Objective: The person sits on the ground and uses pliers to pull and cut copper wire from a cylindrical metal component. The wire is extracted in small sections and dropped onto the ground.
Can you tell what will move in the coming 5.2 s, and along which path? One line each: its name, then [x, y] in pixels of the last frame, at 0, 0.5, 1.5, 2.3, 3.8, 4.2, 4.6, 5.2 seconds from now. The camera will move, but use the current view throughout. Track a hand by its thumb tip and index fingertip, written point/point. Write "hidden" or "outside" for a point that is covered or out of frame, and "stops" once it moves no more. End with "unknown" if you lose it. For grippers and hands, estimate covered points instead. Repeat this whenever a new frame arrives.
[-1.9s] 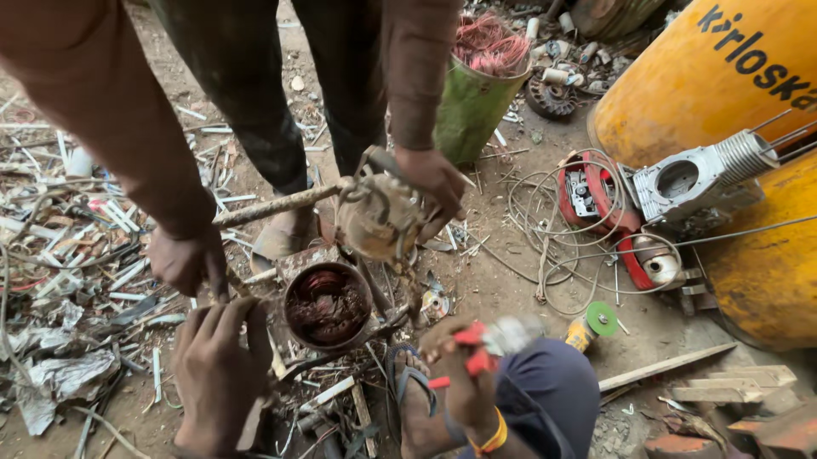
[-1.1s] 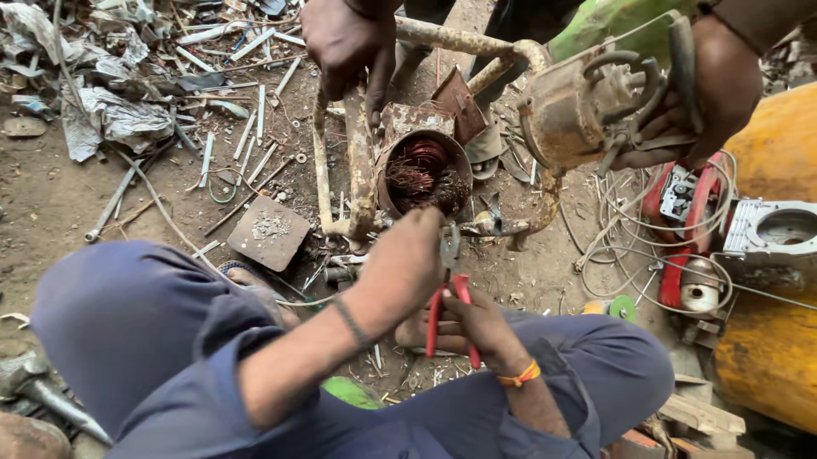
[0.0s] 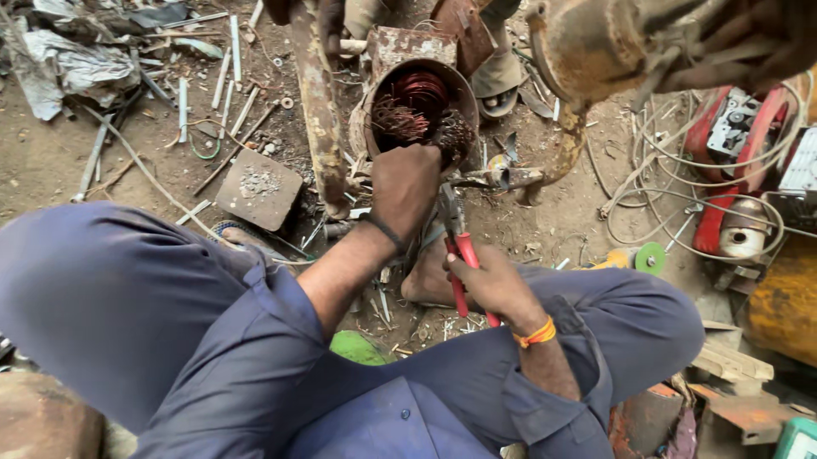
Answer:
red-handled pliers: [460, 246] [450, 217] [474, 224] [497, 267] [453, 187] [441, 177] [434, 176] [434, 183]
left hand: [428, 163]/[428, 171] [413, 153]/[413, 157] [431, 156]/[430, 156] [448, 206]/[444, 124] [419, 198]/[409, 132] [419, 214]/[408, 165] [449, 205]/[412, 209] [454, 221]/[425, 218]
right hand: [450, 258]/[453, 264] [445, 236]/[448, 245] [487, 246]/[507, 262] [504, 289]/[516, 307] [456, 190]/[445, 212] [436, 175]/[423, 195] [421, 198]/[416, 209] [428, 205]/[407, 205]

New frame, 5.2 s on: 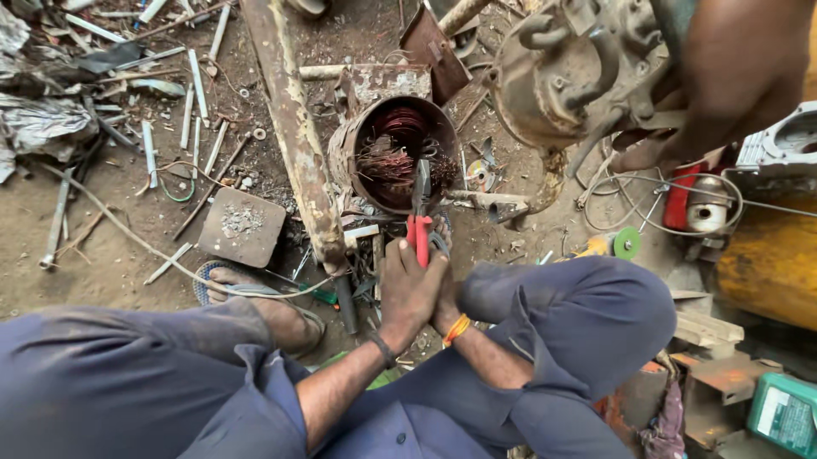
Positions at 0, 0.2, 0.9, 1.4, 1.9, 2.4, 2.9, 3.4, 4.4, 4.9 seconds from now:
red-handled pliers: [420, 221] [419, 219] [460, 246] [538, 193] [432, 263] [489, 283] [470, 277] [447, 322] [470, 268] [449, 245]
left hand: [443, 256]/[414, 253] [446, 257]/[414, 248] [450, 262]/[432, 241] [385, 184]/[372, 187] [360, 176]/[343, 174] [442, 254]/[436, 239] [420, 240]/[405, 205] [381, 196]/[378, 211] [402, 221]/[406, 197] [459, 270]/[450, 274]
right hand: [416, 242]/[397, 245] [420, 233]/[393, 241] [446, 289]/[452, 246] [540, 233]/[498, 197] [441, 291]/[430, 281] [486, 294]/[476, 282] [482, 305]/[482, 301] [475, 348]/[472, 338] [479, 298]/[466, 281] [461, 274]/[449, 276]

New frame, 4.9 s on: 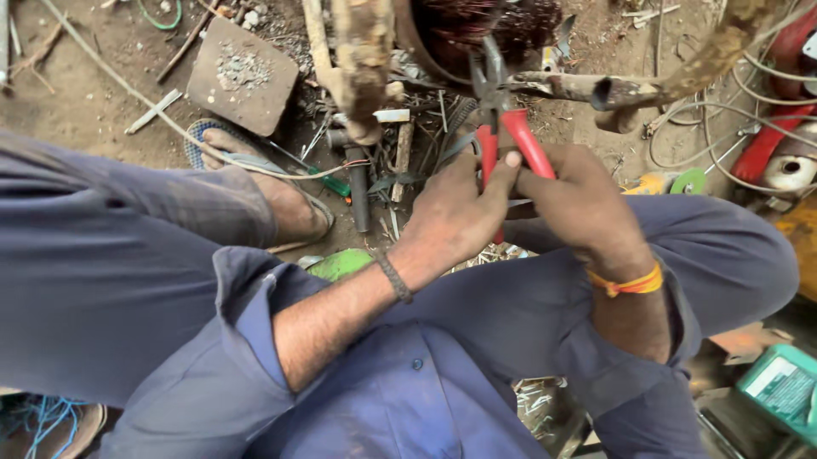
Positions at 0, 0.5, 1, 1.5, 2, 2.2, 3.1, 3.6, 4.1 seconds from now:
red-handled pliers: [502, 125] [496, 93] [491, 96] [472, 103] [492, 96] [493, 91] [478, 101] [514, 138] [520, 201]
left hand: [511, 159]/[491, 166] [481, 127]/[479, 132] [549, 166]/[474, 137] [512, 164]/[477, 143] [538, 147]/[499, 121] [535, 125]/[501, 116] [506, 160]/[455, 125] [482, 128]/[462, 115] [428, 11]/outside
right hand: [509, 165]/[491, 168] [493, 128]/[485, 128] [479, 116]/[472, 124] [450, 133]/[446, 139] [486, 122]/[473, 134] [492, 116]/[471, 119] [452, 114]/[457, 101] [511, 162]/[491, 152] [517, 224]/[495, 229]

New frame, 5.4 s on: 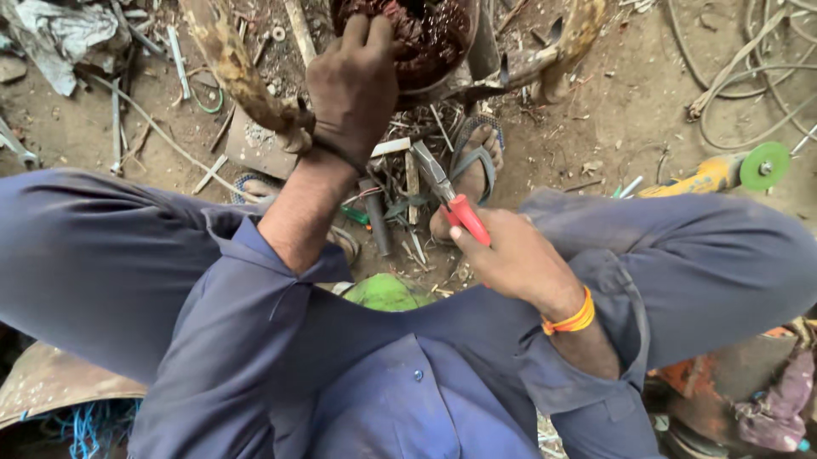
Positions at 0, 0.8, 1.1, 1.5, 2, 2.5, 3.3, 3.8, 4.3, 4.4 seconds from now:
red-handled pliers: [456, 204] [430, 115] [435, 84] [444, 97] [453, 87] [444, 110] [435, 110] [445, 104] [448, 124] [450, 127]
left hand: [387, 39]/[385, 34] [407, 149]/[436, 189] [417, 127]/[455, 164] [433, 121]/[473, 149] [440, 125]/[478, 150] [482, 138]/[456, 166] [461, 152]/[436, 163] [484, 145]/[434, 158] [483, 163]/[439, 155] [483, 171]/[439, 160]
right hand: [455, 232]/[448, 226] [437, 142]/[437, 133] [448, 99]/[443, 84] [434, 141]/[430, 153] [450, 127]/[466, 143] [437, 148]/[442, 148] [433, 135]/[415, 146] [434, 128]/[438, 158] [419, 168]/[444, 179] [415, 184]/[435, 183]

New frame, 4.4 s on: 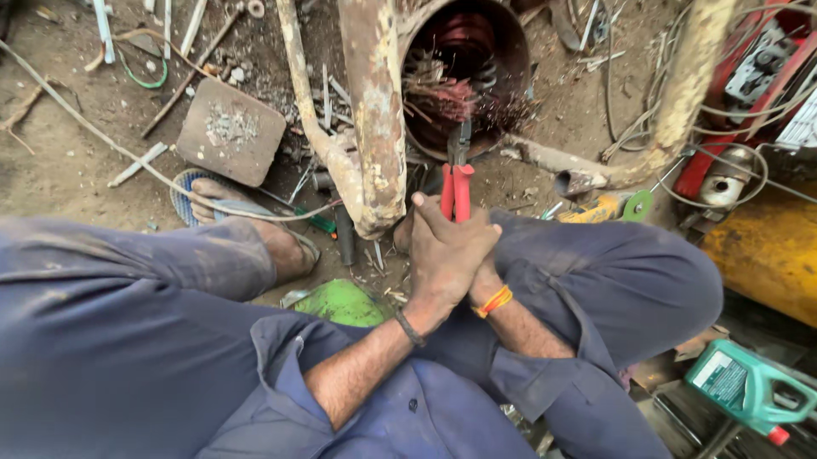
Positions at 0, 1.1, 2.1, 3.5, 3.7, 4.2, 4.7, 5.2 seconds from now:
red-handled pliers: [457, 172] [477, 209] [471, 223] [469, 155] [464, 150] [477, 179] [477, 177] [486, 144]
left hand: [496, 230]/[446, 204] [431, 164]/[431, 141] [478, 184]/[444, 106] [447, 171]/[434, 160] [483, 186]/[435, 177] [501, 210]/[459, 190] [497, 201]/[485, 190] [513, 170]/[490, 182]
right hand: [411, 216]/[425, 214] [481, 244]/[461, 217] [464, 249]/[448, 239] [457, 165]/[439, 171] [443, 162]/[437, 180] [490, 205]/[468, 196] [475, 211]/[460, 200] [497, 184]/[475, 180]

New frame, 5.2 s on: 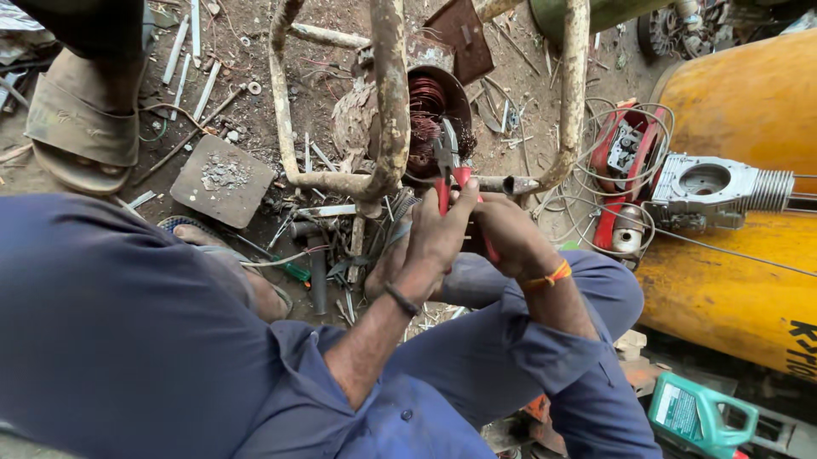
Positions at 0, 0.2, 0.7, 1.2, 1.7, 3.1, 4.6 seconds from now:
red-handled pliers: [452, 173] [453, 182] [450, 156] [442, 157] [440, 158] [591, 249] [573, 219]
left hand: [476, 187]/[457, 207] [481, 194]/[454, 210] [476, 171]/[451, 176] [441, 172]/[432, 149] [432, 187]/[413, 169] [388, 133]/[382, 139] [391, 148]/[386, 158]
right hand: [464, 204]/[445, 205] [463, 214]/[445, 209] [462, 176]/[437, 180] [452, 164]/[431, 172] [436, 162]/[418, 182] [587, 264]/[556, 243] [558, 232]/[551, 207]

